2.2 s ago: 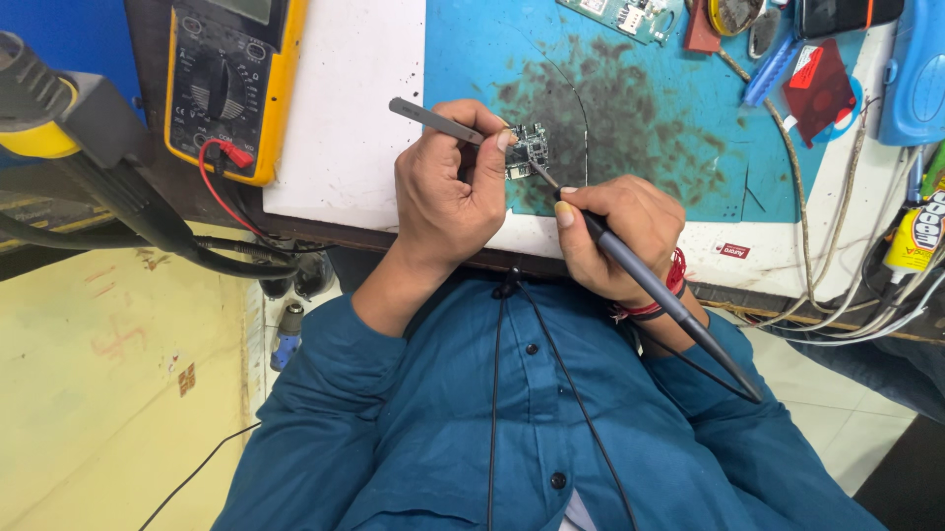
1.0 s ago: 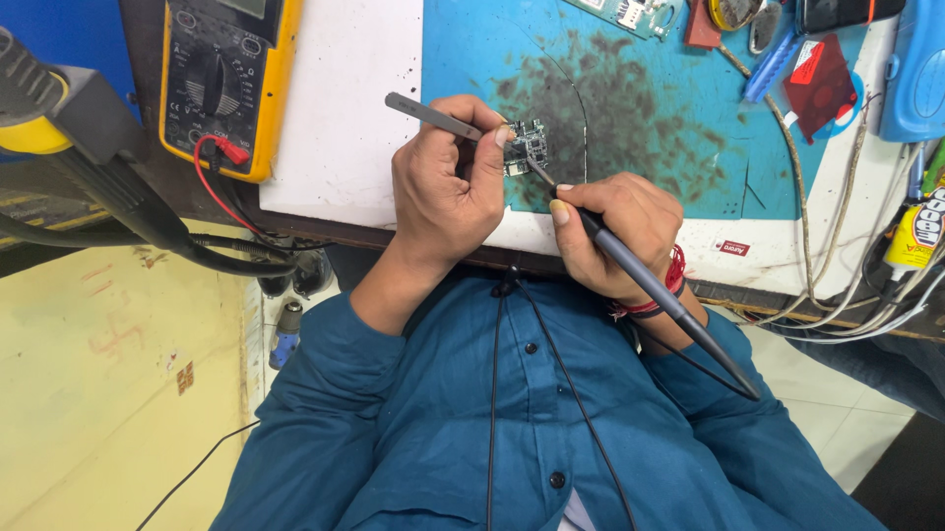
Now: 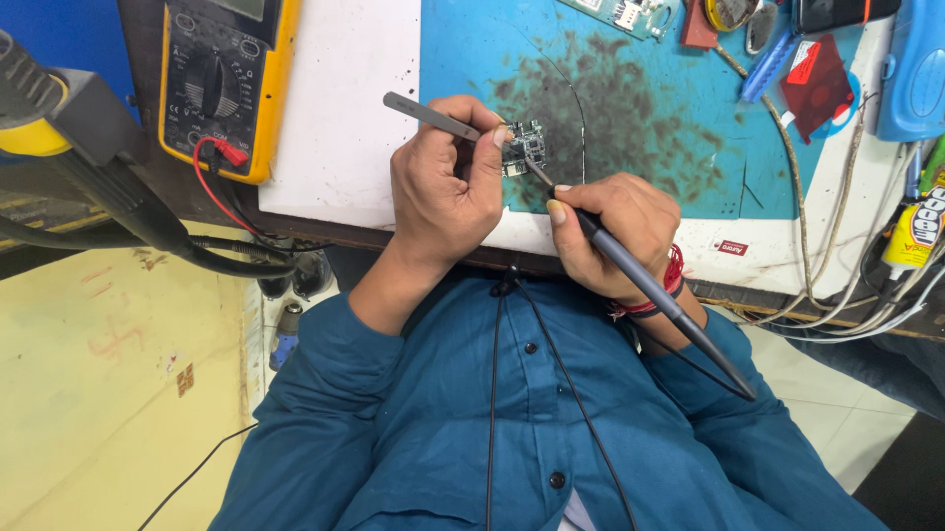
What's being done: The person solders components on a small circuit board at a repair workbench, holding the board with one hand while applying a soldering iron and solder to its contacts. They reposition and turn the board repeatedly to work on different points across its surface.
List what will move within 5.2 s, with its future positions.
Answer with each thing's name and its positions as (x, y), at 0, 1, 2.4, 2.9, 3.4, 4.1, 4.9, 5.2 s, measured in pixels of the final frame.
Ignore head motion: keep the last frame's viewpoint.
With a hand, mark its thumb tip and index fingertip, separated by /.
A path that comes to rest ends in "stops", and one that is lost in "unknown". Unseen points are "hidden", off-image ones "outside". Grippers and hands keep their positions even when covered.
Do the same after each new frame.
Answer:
grey soldering iron: (636, 274) (638, 274) (636, 274) (638, 274) (640, 274) (633, 274) (627, 250) (652, 262)
right hand: (556, 199)/(569, 195) (556, 199)/(568, 194) (555, 199)/(569, 196) (558, 199)/(569, 196) (561, 199)/(572, 192) (555, 199)/(569, 196) (565, 191)/(591, 178) (565, 196)/(581, 188)

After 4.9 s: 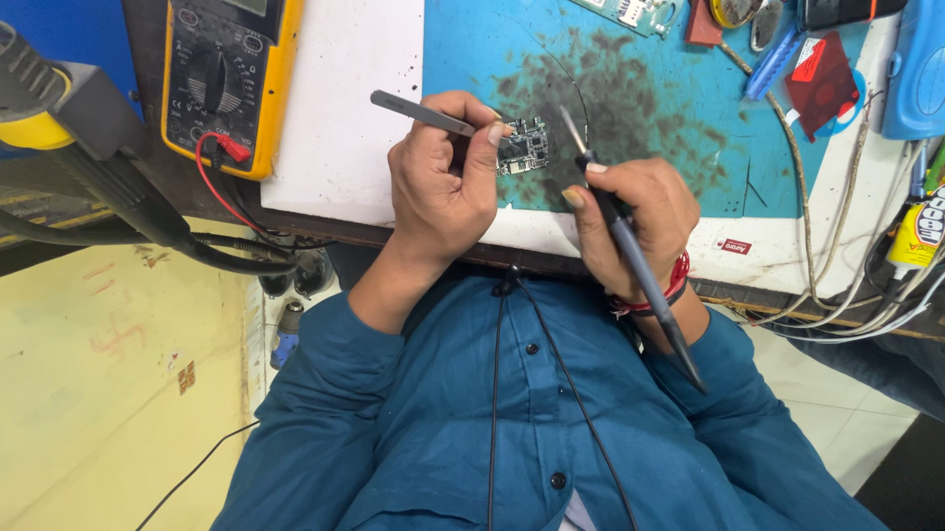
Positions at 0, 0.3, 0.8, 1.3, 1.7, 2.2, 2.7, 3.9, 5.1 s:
grey soldering iron: (631, 248) (655, 260) (649, 267) (650, 266) (649, 267) (648, 267) (641, 272) (625, 267) (682, 249)
right hand: (568, 188)/(595, 175) (568, 194)/(584, 185) (564, 194)/(577, 192) (565, 193)/(577, 191) (564, 193)/(576, 191) (566, 193)/(576, 191) (553, 205)/(569, 198) (540, 211)/(557, 200) (593, 177)/(602, 163)

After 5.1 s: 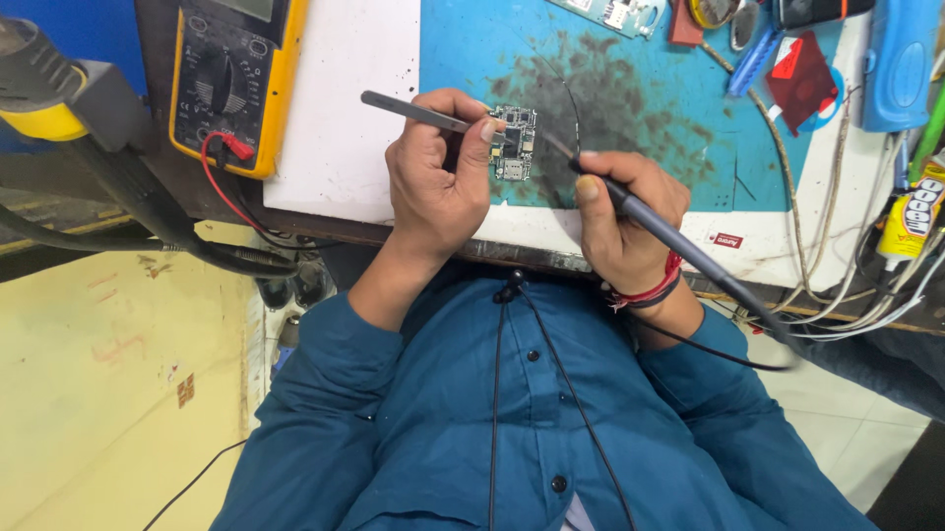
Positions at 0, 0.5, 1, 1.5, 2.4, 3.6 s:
right hand: (584, 173)/(591, 159) (563, 184)/(574, 179) stops

